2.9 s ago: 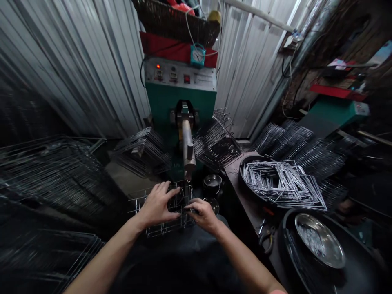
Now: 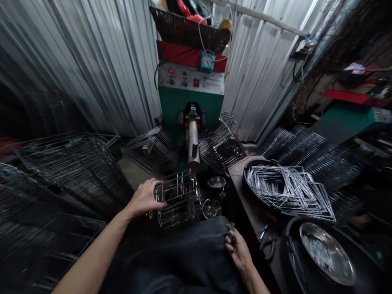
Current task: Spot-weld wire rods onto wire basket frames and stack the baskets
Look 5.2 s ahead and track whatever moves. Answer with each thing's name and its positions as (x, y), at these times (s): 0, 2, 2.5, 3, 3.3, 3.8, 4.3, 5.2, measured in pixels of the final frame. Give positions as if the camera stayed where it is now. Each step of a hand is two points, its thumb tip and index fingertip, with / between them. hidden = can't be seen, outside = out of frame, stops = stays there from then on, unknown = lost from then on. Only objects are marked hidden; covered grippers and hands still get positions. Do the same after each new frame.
wire basket frame: (175, 200) hidden hidden (184, 212) (189, 214) (193, 213) (191, 209) (191, 199)
bunch of short metal rods: (231, 230) hidden hidden (274, 252) (234, 239) (198, 213) (193, 212) (192, 197)

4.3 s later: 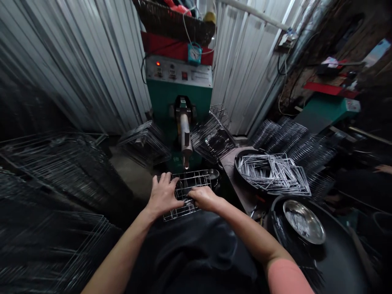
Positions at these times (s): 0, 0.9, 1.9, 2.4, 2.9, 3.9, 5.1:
wire basket frame: (187, 194) (187, 185) (184, 176) (183, 175) (181, 179) (168, 197) (163, 195)
bunch of short metal rods: (189, 196) (187, 184) (192, 167) (215, 184) (227, 201) (204, 197) (187, 193)
left hand: (181, 200)/(178, 179) (180, 186)/(178, 169) (181, 171)/(176, 158) (177, 170)/(167, 154) (168, 181)/(160, 167) (184, 201)/(186, 180) (177, 196)/(179, 176)
right hand: (193, 201)/(188, 199) (191, 186)/(186, 185) (194, 169)/(190, 167) (215, 183)/(214, 181) (227, 196)/(227, 197) (203, 203)/(201, 198) (187, 196)/(182, 193)

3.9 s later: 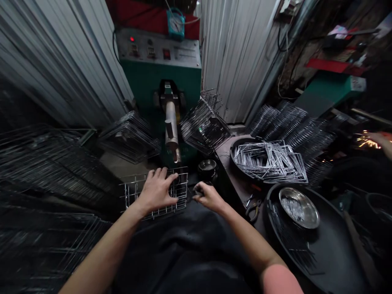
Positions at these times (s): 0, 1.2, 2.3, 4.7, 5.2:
wire basket frame: (156, 194) (152, 192) (155, 184) hidden hidden
bunch of short metal rods: (197, 191) (177, 189) (177, 171) hidden hidden
left hand: (175, 197)/(176, 174) (167, 192)/(169, 171) (168, 177)/(168, 158) unknown
right hand: (195, 198)/(194, 193) (178, 191)/(173, 189) (177, 175)/(172, 174) (284, 223)/(283, 222) (276, 228)/(279, 229)

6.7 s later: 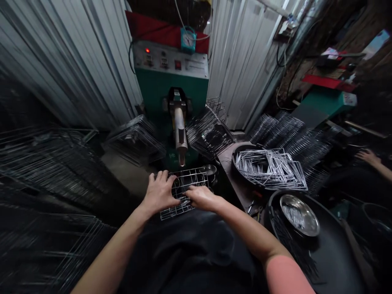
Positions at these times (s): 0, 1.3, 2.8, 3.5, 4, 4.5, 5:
wire basket frame: (184, 192) (183, 183) (181, 171) (184, 195) (159, 198) (154, 192) (155, 194)
bunch of short metal rods: (186, 194) (183, 181) (218, 192) (206, 197) (186, 194) (182, 191) (182, 190)
left hand: (177, 197)/(175, 177) (177, 182)/(176, 167) (168, 173)/(157, 160) (182, 199)/(180, 173) (174, 200)/(178, 176) (171, 196)/(176, 173) (171, 195)/(176, 172)
right hand: (190, 201)/(184, 197) (186, 182)/(183, 183) (216, 190)/(216, 187) (205, 204)/(201, 199) (186, 197)/(181, 196) (183, 196)/(177, 191) (183, 194)/(177, 190)

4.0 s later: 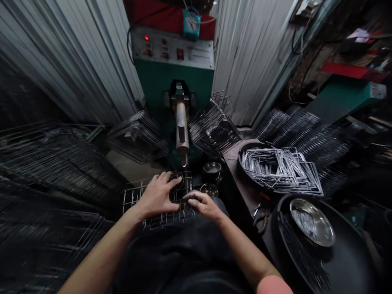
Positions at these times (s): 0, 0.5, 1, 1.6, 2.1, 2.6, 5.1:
wire basket frame: (159, 202) (155, 194) (155, 196) (158, 192) (163, 185) (169, 185) hidden
bunch of short metal rods: (187, 198) (184, 194) (184, 193) (185, 184) (187, 173) (213, 203) (255, 218)
left hand: (175, 203)/(180, 178) (172, 199)/(178, 175) (173, 198)/(178, 173) (175, 188)/(179, 167) (178, 178)/(180, 159) (180, 176)/(181, 158) unknown
right hand: (187, 202)/(182, 201) (185, 199)/(178, 194) (185, 198)/(178, 194) (184, 187)/(179, 186) (185, 176)/(181, 172) (212, 206)/(208, 200) (253, 220)/(251, 219)

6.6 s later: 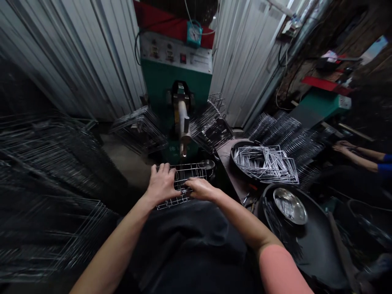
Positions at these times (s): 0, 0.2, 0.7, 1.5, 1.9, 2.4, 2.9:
wire basket frame: (181, 185) (181, 183) (184, 177) (185, 172) (184, 166) (184, 164) (186, 170)
bunch of short metal rods: (186, 189) (185, 187) (186, 181) (186, 170) (185, 162) (192, 155) (193, 166)
left hand: (180, 190)/(175, 170) (180, 187)/(175, 169) (180, 181)/(178, 162) (180, 171)/(179, 158) (181, 163)/(177, 151) (183, 158)/(179, 146) (181, 168)/(179, 153)
right hand: (186, 193)/(183, 187) (187, 189)/(183, 186) (190, 182)/(185, 181) (189, 172)/(183, 171) (189, 164)/(184, 162) (193, 157)/(190, 156) (195, 166)/(192, 166)

